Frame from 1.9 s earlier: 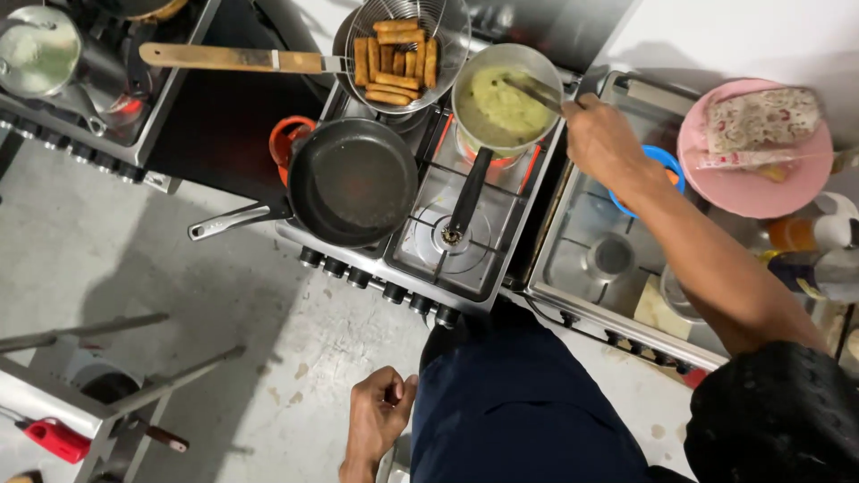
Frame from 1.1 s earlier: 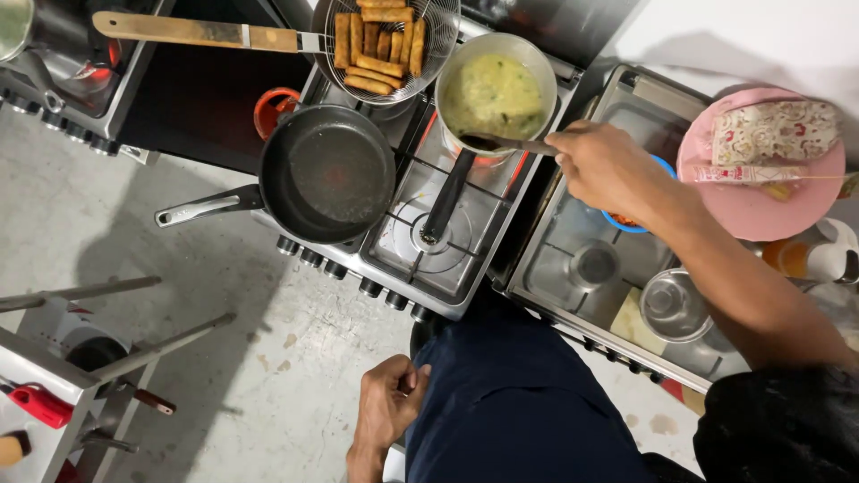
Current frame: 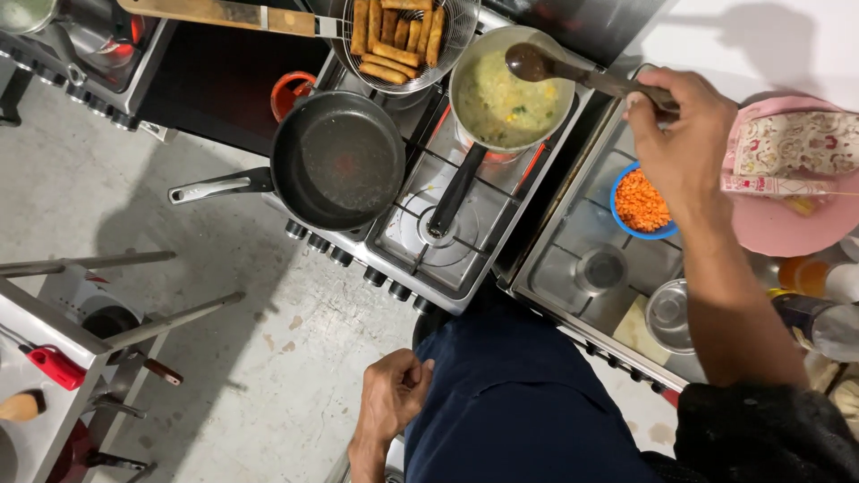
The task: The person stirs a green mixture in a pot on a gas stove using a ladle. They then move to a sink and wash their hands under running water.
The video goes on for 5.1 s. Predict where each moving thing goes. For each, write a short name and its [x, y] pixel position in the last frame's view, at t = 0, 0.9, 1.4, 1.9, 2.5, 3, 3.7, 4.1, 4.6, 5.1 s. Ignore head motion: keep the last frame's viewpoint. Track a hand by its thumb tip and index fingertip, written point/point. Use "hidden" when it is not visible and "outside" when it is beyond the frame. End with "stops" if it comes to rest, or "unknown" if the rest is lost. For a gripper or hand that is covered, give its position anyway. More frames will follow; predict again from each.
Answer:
dark wooden spoon: [597, 81] [575, 104] [570, 100] [582, 106] [550, 96] [547, 135] [542, 135] [558, 99] [585, 89] [573, 112]
left hand: [431, 364]/[406, 383] [425, 362]/[400, 381] [419, 362]/[395, 381] [413, 362]/[388, 378] [403, 367]/[379, 385] [403, 369]/[379, 388] [406, 372]/[383, 393] stops
right hand: [630, 103]/[631, 88] [608, 111]/[612, 106] [620, 107]/[618, 103] [636, 117]/[637, 113] [574, 117]/[571, 103] [578, 144]/[576, 126] [567, 143]/[564, 128] [585, 115]/[583, 101] [626, 111]/[628, 98] [619, 121]/[620, 116]

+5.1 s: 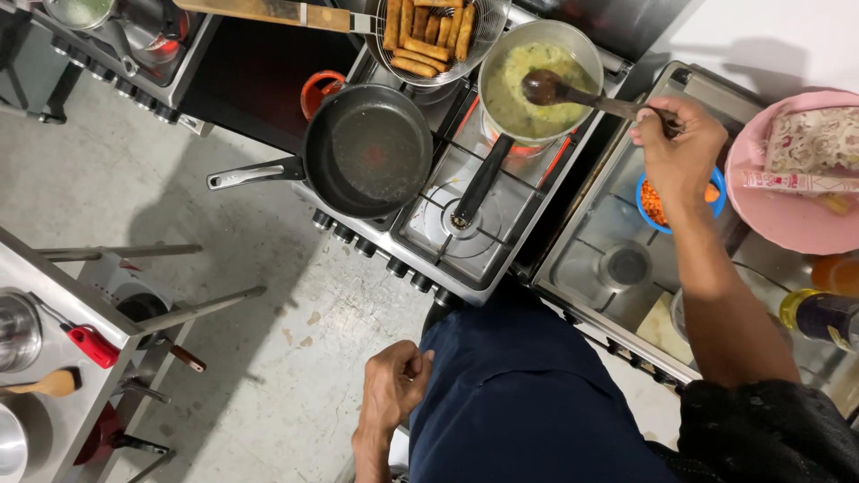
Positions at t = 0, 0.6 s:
right hand: [645, 111]/[646, 106] [662, 111]/[663, 105]

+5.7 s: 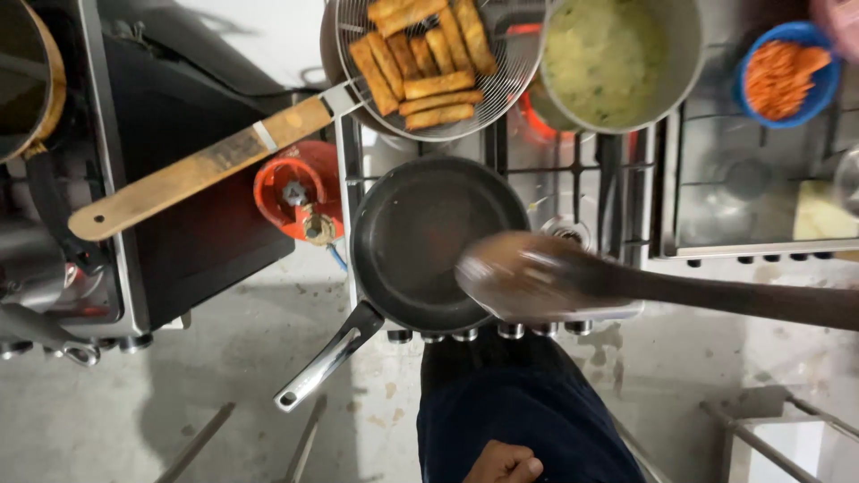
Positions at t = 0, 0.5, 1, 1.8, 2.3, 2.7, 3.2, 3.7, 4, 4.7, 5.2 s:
left hand: [537, 461]/[511, 481] [529, 462]/[501, 473] [545, 477]/outside outside outside outside outside outside outside outside outside

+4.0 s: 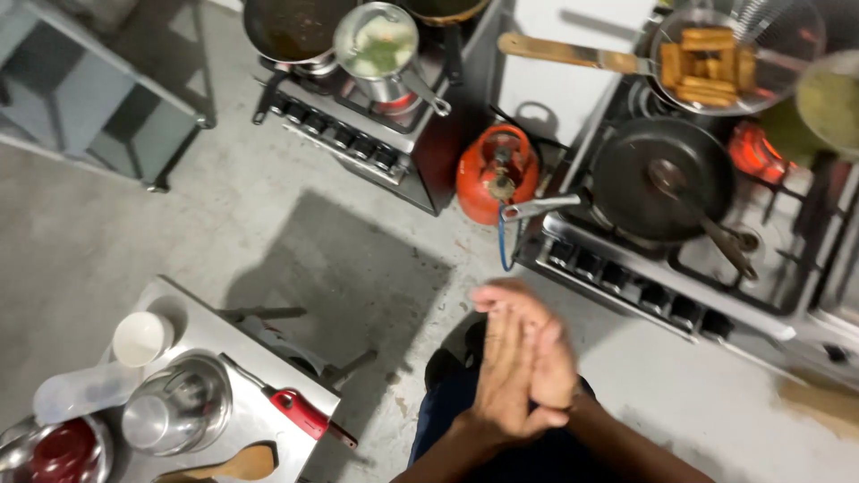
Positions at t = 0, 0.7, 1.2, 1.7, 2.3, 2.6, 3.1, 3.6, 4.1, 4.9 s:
left hand: [566, 413]/[533, 325] [490, 284]/[448, 223] [222, 239]/[177, 198] [77, 198]/[45, 172] [45, 125]/[62, 128] outside outside outside outside outside
right hand: [579, 304]/[506, 293] [475, 196]/[415, 164] [197, 233]/[190, 201] [65, 183]/[39, 151] [92, 65]/[99, 77] outside outside outside outside outside

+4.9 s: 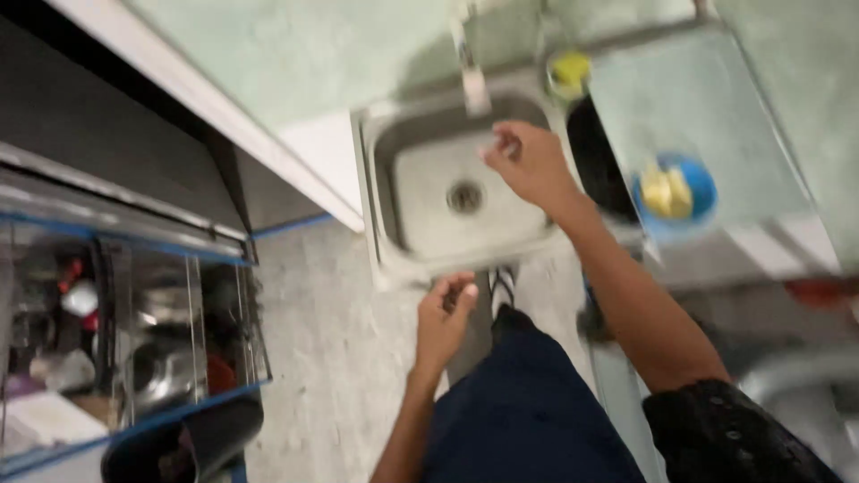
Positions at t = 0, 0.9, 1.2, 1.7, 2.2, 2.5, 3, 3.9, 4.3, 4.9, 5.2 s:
left hand: [471, 290]/[471, 282] [473, 160]/[482, 152] [481, 156]/[487, 153] [492, 140]/[486, 129] [465, 164]/[484, 167] [474, 154]/[479, 164] [493, 144]/[464, 137] [456, 139]/[472, 135] [469, 154]/[484, 152] [493, 144]/[471, 143] [496, 152]/[489, 136]
right hand: [485, 167]/[499, 155] [477, 92]/[476, 88] [471, 76]/[470, 62] [462, 179]/[460, 164] [477, 164]/[483, 151] [481, 161]/[473, 162] [484, 121]/[457, 119] [481, 126]/[453, 135] [458, 133]/[454, 132] [470, 141]/[467, 132] [445, 193]/[448, 165]

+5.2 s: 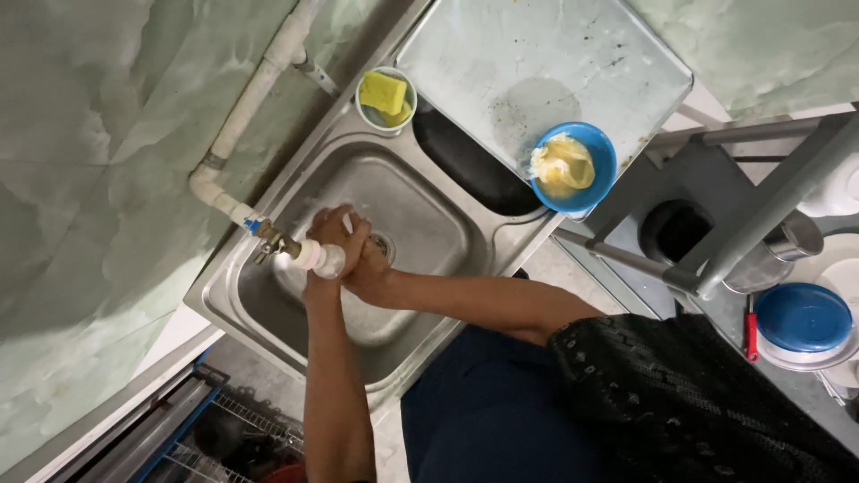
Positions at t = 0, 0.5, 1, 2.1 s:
left hand: [368, 223]/[345, 201] [377, 240]/[343, 221] [365, 229]/[338, 209] [350, 194]/[359, 191]
right hand: [350, 279]/[327, 249] [334, 243]/[319, 212] [325, 268]/[304, 237] [379, 256]/[378, 251]

